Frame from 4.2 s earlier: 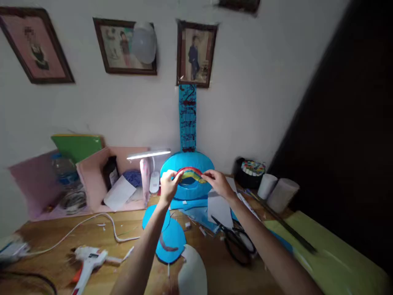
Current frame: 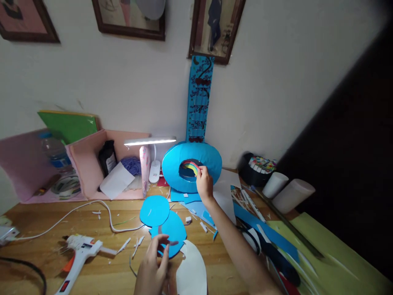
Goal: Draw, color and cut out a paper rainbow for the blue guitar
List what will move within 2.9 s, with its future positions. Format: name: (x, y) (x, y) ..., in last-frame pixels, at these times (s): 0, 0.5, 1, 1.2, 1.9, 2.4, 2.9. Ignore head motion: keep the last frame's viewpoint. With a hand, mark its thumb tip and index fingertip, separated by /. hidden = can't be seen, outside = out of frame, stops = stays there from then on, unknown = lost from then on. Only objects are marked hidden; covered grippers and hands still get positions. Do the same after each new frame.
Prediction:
colored paper rainbow: (192, 167) (194, 169) (204, 175) (226, 193) (210, 217) (204, 249) (201, 258)
rounded white paper piece: (191, 272) (191, 272) (191, 272) (191, 272) (194, 281) (197, 278) (202, 280)
left hand: (170, 245)/(170, 240) (172, 247)/(172, 241) (171, 248)/(172, 244) (174, 251)/(176, 251) (194, 294)/(193, 256) (188, 255)/(187, 252) outside
right hand: (197, 169)/(197, 169) (203, 169)/(201, 171) (216, 174)/(214, 175) (234, 187)/(233, 187) (218, 209)/(216, 210) (215, 256)/(213, 249) (209, 261)/(212, 258)

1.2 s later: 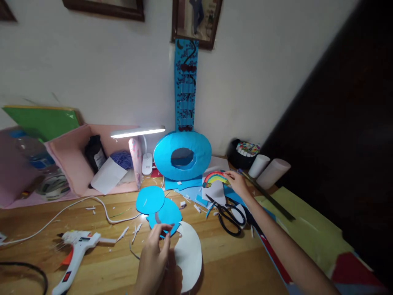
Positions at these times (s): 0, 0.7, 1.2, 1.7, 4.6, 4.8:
colored paper rainbow: (216, 177) (202, 199) (196, 225) (193, 233) (202, 197) (202, 197)
rounded white paper piece: (188, 257) (190, 255) (193, 251) (197, 252) stops
left hand: (170, 232)/(173, 232) (191, 265)/(188, 235) (183, 234)/(182, 232) (185, 270)/(183, 267) (185, 264)/(185, 247) (201, 267)/(198, 243)
right hand: (222, 171)/(221, 171) (209, 192)/(207, 194) (207, 231)/(206, 226) (202, 236)/(205, 233) unknown

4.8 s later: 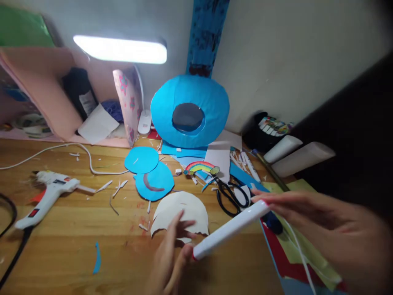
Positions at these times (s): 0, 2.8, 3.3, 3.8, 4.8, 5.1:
rounded white paper piece: (179, 221) (173, 222) (174, 227) (173, 228) (175, 224) (175, 224)
white marker with pink ends: (231, 229) (210, 236) (217, 232) (211, 232) (210, 252) (217, 252)
white marker cap: hidden (176, 281) (174, 285) (172, 289) (176, 273) (176, 273)
left hand: (181, 240)/(184, 214) (180, 278)/(178, 267) unknown
right hand: (266, 215)/(263, 203) (182, 226)/(183, 220) (187, 231)/(185, 225) (177, 229)/(180, 227) (180, 229)/(181, 230) (186, 225)/(188, 226)

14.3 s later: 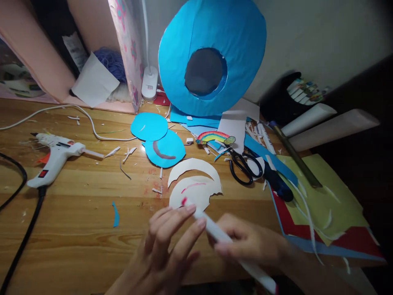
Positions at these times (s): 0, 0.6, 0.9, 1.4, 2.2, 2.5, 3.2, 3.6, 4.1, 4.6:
white marker with pink ends: (229, 244) (265, 241) (287, 209) (222, 221) (221, 219) (222, 219) (220, 222) stops
white marker cap: hidden (220, 265) (185, 249) (190, 235) stops
left hand: (195, 251)/(203, 224) (214, 272)/(203, 272) (188, 260)/(178, 250) (190, 233)/(185, 233) (191, 233)/(188, 228) (190, 234)/(188, 229) (190, 232)/(188, 228) (190, 232)/(189, 227) (191, 234)/(187, 232) (190, 232)/(188, 230)
right hand: (214, 242)/(232, 253) (246, 221)/(247, 242) (254, 186)/(248, 182) (196, 205)/(195, 198) (196, 206)/(193, 198) (196, 205)/(194, 198) (197, 206)/(193, 197) stops

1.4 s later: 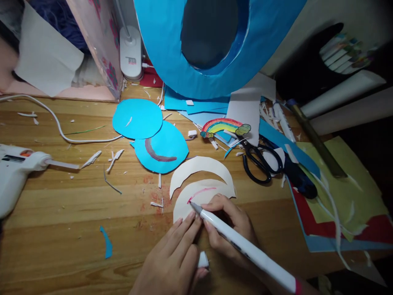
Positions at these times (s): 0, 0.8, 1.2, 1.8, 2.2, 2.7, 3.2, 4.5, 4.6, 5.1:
white marker with pink ends: (244, 246) (244, 244) (245, 245) (242, 248) (242, 247) (243, 246) (243, 247) (257, 205) (252, 203) (250, 239)
white marker cap: (203, 261) (203, 258) (203, 259) (203, 259) (203, 259) (203, 258) (203, 258) (199, 264) (205, 273) (197, 257)
left hand: (203, 262)/(195, 255) (204, 262)/(198, 247) (203, 262)/(198, 250) (203, 261)/(199, 249) (202, 260)/(200, 247) (204, 263)/(198, 254) (203, 261)/(199, 252) (195, 262)/(196, 249) (202, 273)/(200, 256) (191, 258)/(195, 248)
right hand: (207, 220)/(205, 212) (206, 221)/(203, 213) (207, 220)/(204, 213) (207, 220)/(203, 212) (208, 221)/(203, 212) (208, 217)/(205, 209) (209, 217)/(207, 209) (220, 194)/(216, 182) (218, 195)/(212, 183) (210, 217)/(209, 209)

